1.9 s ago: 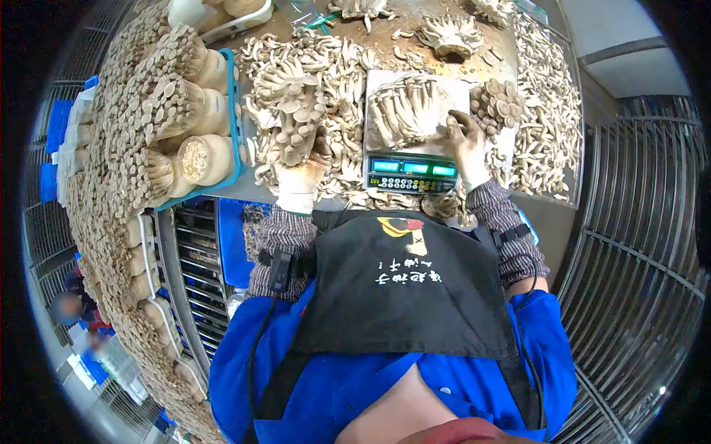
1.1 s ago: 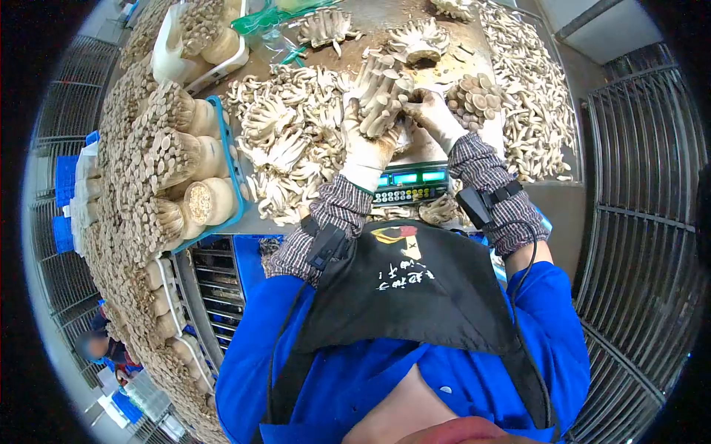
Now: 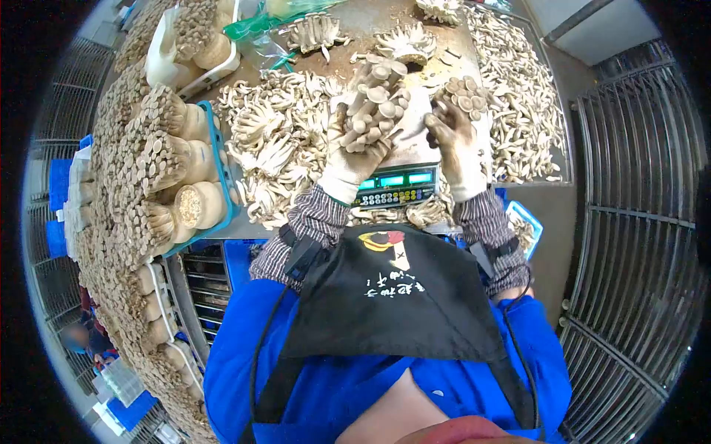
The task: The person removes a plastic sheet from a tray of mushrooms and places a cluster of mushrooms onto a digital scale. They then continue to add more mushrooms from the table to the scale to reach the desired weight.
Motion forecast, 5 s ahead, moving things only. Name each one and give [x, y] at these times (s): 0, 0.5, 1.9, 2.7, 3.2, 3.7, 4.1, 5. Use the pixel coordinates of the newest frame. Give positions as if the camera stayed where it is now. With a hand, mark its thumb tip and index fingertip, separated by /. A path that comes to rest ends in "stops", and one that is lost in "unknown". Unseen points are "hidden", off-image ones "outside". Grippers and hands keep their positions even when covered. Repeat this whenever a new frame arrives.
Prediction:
trimmed mushroom cluster with long white stems: hidden [378, 117] [374, 101] outside [366, 0] [366, 0] [366, 0] hidden
mushroom cluster with brown caps: [374, 105] [293, 142] [223, 175] [257, 135] [370, 105] [372, 126] [390, 122] [390, 122]
small fan-shaped mushroom cluster: [276, 155] [276, 155] [276, 155] [276, 155] [276, 155] [276, 155] [276, 155] [246, 155]
left hand: [339, 103]/[370, 87] [283, 157]/[288, 131] [238, 178]/[230, 162] [245, 150]/[259, 129] [368, 124]/[343, 105] [289, 161]/[283, 146] [344, 165]/[341, 149] [243, 167]/[251, 149]
right hand: [428, 117]/[433, 105] [339, 127]/[339, 115] [388, 97]/[390, 89] outside [389, 117]/[381, 112] [389, 121]/[389, 117] [389, 151]/[398, 134] [423, 176]/[420, 178]

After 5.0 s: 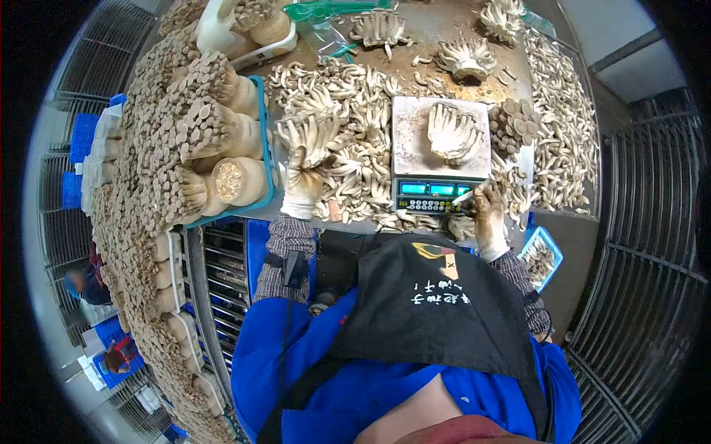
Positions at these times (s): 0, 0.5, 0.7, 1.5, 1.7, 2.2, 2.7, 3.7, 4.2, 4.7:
small fan-shaped mushroom cluster: [308, 138] [409, 149] [420, 143] [451, 122] [448, 129] [448, 129] [411, 127] stops
single white mushroom: [463, 198] [464, 192] [459, 188] [492, 157] [503, 164] [494, 187] [491, 182] [471, 165] [494, 150] hidden
left hand: [299, 150]/[310, 133] [398, 178]/[397, 125] [407, 176]/[408, 127] [432, 141]/[412, 116] [418, 133]/[405, 120] [399, 137]/[396, 130] [383, 136]/[386, 132] [418, 133]/[414, 137] [393, 146]/[400, 143] [306, 157]/[306, 152]
right hand: [478, 191]/[472, 192] [467, 194]/[466, 195] [459, 191]/[458, 186] [482, 153]/[482, 147] [495, 166]/[494, 160] [492, 185]/[489, 179] [481, 186]/[482, 181] [478, 158]/[479, 148] [483, 155]/[497, 139] [489, 146]/[498, 137]

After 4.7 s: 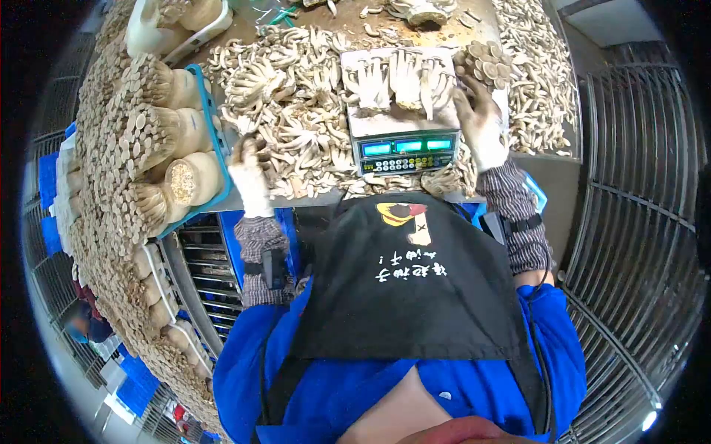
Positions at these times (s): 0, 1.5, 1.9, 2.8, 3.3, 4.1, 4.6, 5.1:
mushroom cluster with brown caps: [418, 81] [418, 81] [418, 81] [418, 81] [418, 81] [407, 33] outside outside
small fan-shaped mushroom cluster: [369, 84] [369, 84] [369, 84] [369, 84] [370, 84] [371, 44] outside outside
left hand: [251, 140]/[252, 134] [256, 105]/[269, 100] [293, 91]/[296, 85] [315, 135]/[308, 126] [354, 94]/[339, 90] [381, 32]/[363, 21] outside outside
right hand: [456, 95]/[466, 84] [471, 174]/[469, 171] [476, 170]/[474, 165] [473, 162]/[471, 157] [472, 123]/[470, 119] [420, 29]/[429, 26] outside outside

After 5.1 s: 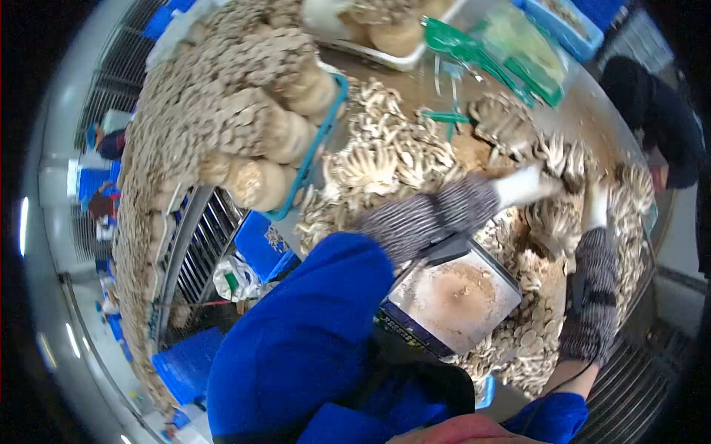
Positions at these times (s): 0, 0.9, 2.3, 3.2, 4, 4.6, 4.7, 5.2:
large mushroom cluster with round brown caps: [244, 122] [260, 117] [384, 260] [445, 350] [448, 333] [450, 330] [447, 324] [440, 310]
left hand: [553, 190]/[554, 172] [277, 137]/[248, 135] [362, 298]/[357, 222] [449, 332]/[481, 318] [444, 323]/[464, 309] [444, 330]/[461, 314] [439, 327]/[455, 313] [418, 291]/[438, 271]
right hand: [584, 169]/[602, 161] [308, 135]/[306, 122] [450, 306]/[442, 258] [451, 343]/[493, 329] [466, 339]/[500, 327] [472, 335]/[497, 327] [474, 336]/[496, 329] [486, 351]/[501, 344]

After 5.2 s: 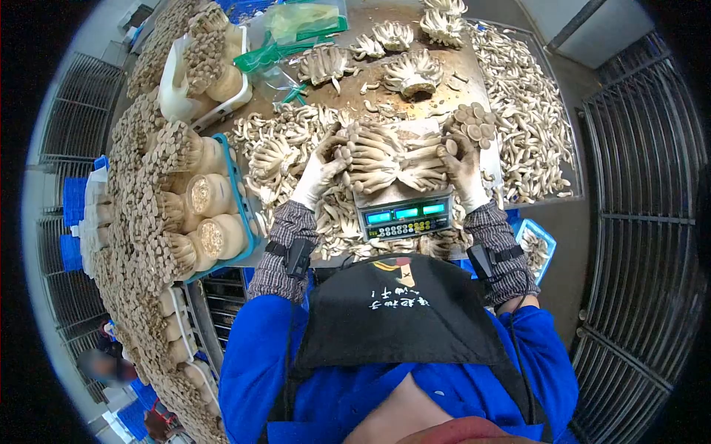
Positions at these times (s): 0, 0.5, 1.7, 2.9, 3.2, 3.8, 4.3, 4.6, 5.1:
large mushroom cluster with round brown caps: [372, 155] [367, 150] [383, 147] [376, 149] [382, 143] [376, 164] [383, 163] stops
half mushroom cluster with long stems: [428, 162] [443, 166] [478, 193] [288, 196] [297, 189] [291, 185] stops
left hand: [348, 161]/[348, 143] [344, 153]/[336, 133] [426, 180]/[454, 177] [281, 213]/[276, 206] [293, 204]/[283, 197] [342, 194]/[321, 178] [362, 162]/[351, 148] [367, 163]/[354, 146] [374, 164]/[370, 148]
right hand: [440, 150]/[444, 139] [470, 159]/[461, 150] [500, 203]/[508, 176] [397, 114]/[400, 102] [398, 120]/[407, 108] [387, 172]/[403, 152] [386, 175]/[401, 158] [385, 175]/[403, 155] [382, 176]/[431, 140]

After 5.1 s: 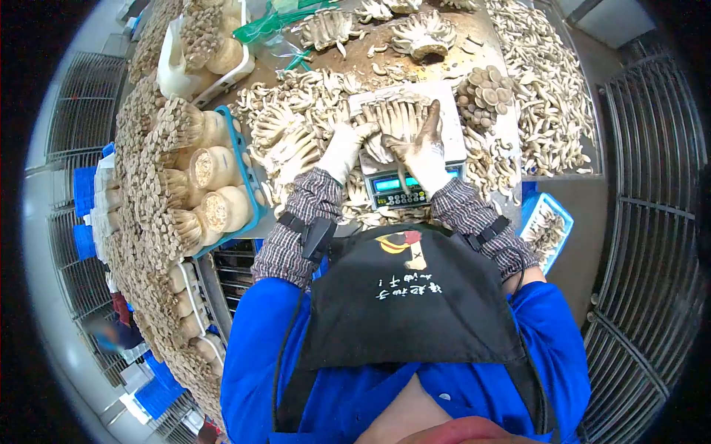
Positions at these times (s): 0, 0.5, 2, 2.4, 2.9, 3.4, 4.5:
large mushroom cluster with round brown caps: [393, 127] [405, 125] stops
small clump of mushroom stems: hidden [377, 135] [297, 184] [302, 185] [346, 151] [298, 142] hidden
left hand: [379, 127]/[375, 111] [382, 129]/[378, 115] [276, 177]/[286, 162] [283, 178]/[292, 165] [342, 149]/[346, 135] [322, 156]/[286, 135] [346, 130]/[332, 113]
right hand: [388, 140]/[441, 102] [392, 137]/[443, 102] [485, 173]/[498, 164] [468, 176]/[481, 159] [420, 176]/[405, 166] [423, 146]/[438, 122] [442, 151]/[467, 135]

